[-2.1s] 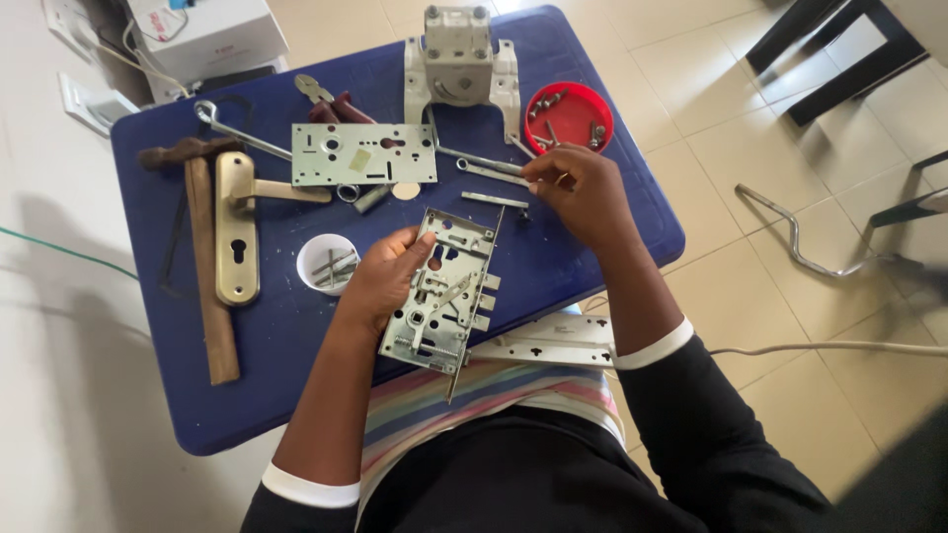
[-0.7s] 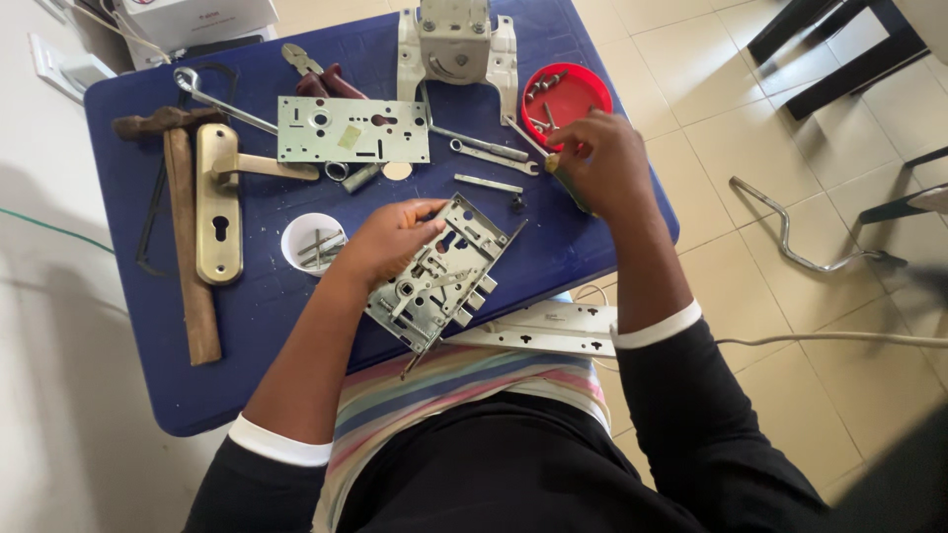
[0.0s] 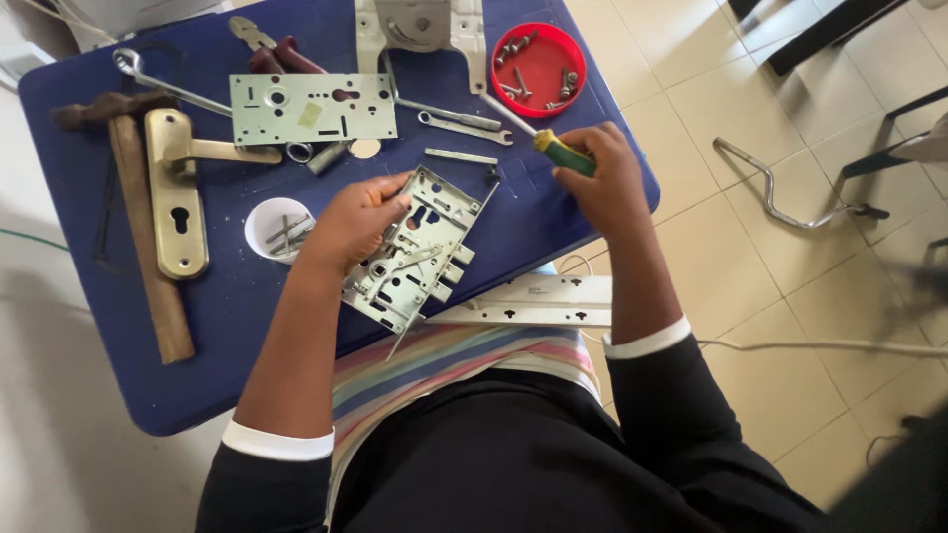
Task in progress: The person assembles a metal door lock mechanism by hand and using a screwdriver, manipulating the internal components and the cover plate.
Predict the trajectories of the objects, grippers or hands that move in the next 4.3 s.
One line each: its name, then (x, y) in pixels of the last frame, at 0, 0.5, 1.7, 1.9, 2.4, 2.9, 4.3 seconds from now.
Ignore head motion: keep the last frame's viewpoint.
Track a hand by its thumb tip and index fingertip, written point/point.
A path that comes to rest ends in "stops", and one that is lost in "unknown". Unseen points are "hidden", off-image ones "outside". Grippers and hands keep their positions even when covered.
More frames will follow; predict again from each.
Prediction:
open metal mortise lock body: (416, 253) (408, 245) (419, 231) (418, 230) (414, 234) (414, 233) (403, 232)
green and yellow screwdriver: (544, 141) (564, 227) (544, 220) (544, 219) (542, 216) (538, 209) (526, 204)
left hand: (410, 203)/(417, 182) (403, 192)/(413, 170) (476, 235)/(403, 158) (477, 228)/(402, 160) (463, 217)/(411, 162) (461, 212)/(408, 161) (451, 210)/(395, 163)
right hand: (554, 174)/(561, 146) (577, 240)/(580, 221) (552, 241)/(562, 217) (550, 246)/(563, 219) (545, 221)/(554, 201) (540, 222)/(562, 211) (525, 215)/(547, 201)

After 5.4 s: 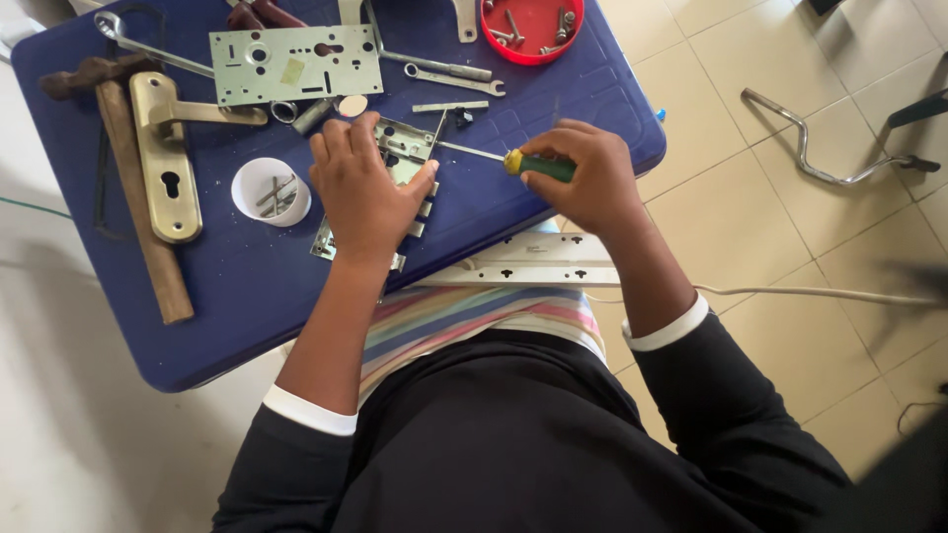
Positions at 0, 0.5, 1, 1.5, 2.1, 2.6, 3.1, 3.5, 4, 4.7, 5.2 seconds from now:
left hand: (434, 169)/(374, 117) (432, 169)/(377, 121) (435, 169)/(398, 137) (435, 170)/(398, 137) (435, 171)/(408, 145) stops
right hand: (526, 178)/(528, 152) (528, 180)/(524, 151) (513, 164)/(528, 148) (521, 162)/(528, 149) (511, 176)/(532, 144) (521, 161)/(531, 154) (523, 176)/(528, 147) (534, 179)/(518, 144) (528, 181)/(536, 154) (511, 180)/(529, 157) (511, 171)/(521, 152)

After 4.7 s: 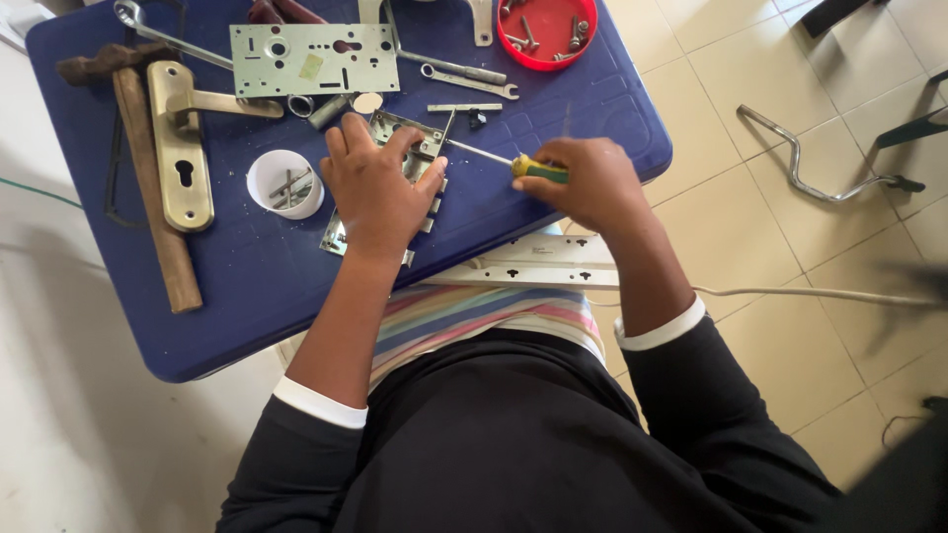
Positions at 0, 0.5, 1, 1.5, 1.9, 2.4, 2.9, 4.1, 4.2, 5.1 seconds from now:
green and yellow screwdriver: (521, 166) (520, 162) (521, 156) (521, 158) (522, 155) (531, 158) (522, 142) (526, 148) stops
left hand: (443, 169)/(416, 140) (443, 167)/(414, 142) (443, 167)/(414, 142) (442, 166)/(413, 141) (442, 167)/(413, 140) (444, 167)/(415, 141) (441, 166)/(411, 139) (441, 163)/(415, 136) (439, 164)/(415, 135) (428, 152)/(402, 120)
right hand: (520, 181)/(539, 159) (521, 172)/(532, 154) (521, 182)/(538, 143) (524, 180)/(532, 149) (536, 178)/(524, 143) (559, 182)/(536, 151) (550, 166)/(533, 129) (550, 173)/(540, 136) (551, 175)/(540, 137) (552, 182)/(545, 138)

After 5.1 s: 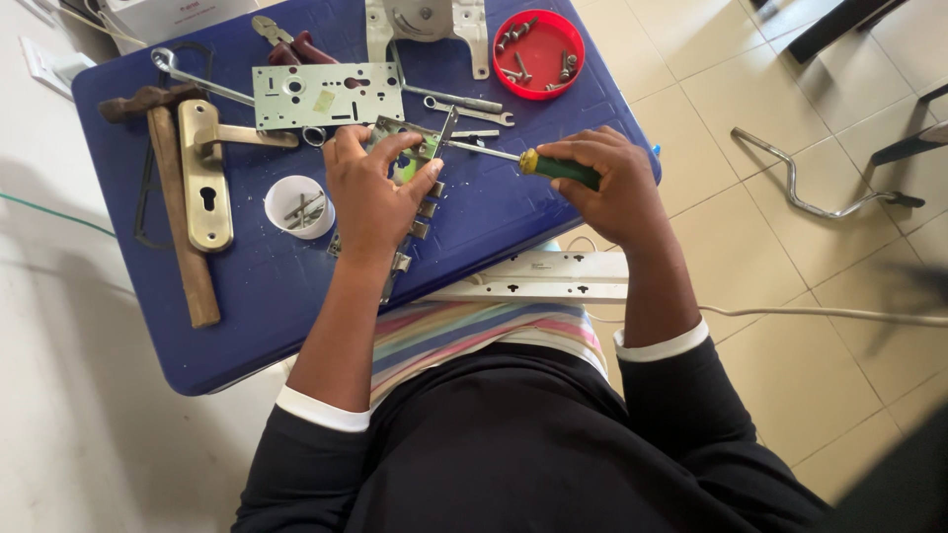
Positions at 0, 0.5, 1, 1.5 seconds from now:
right hand: (552, 191)/(543, 150) (553, 194)/(544, 154) (551, 191)/(543, 156) (530, 195)/(536, 162)

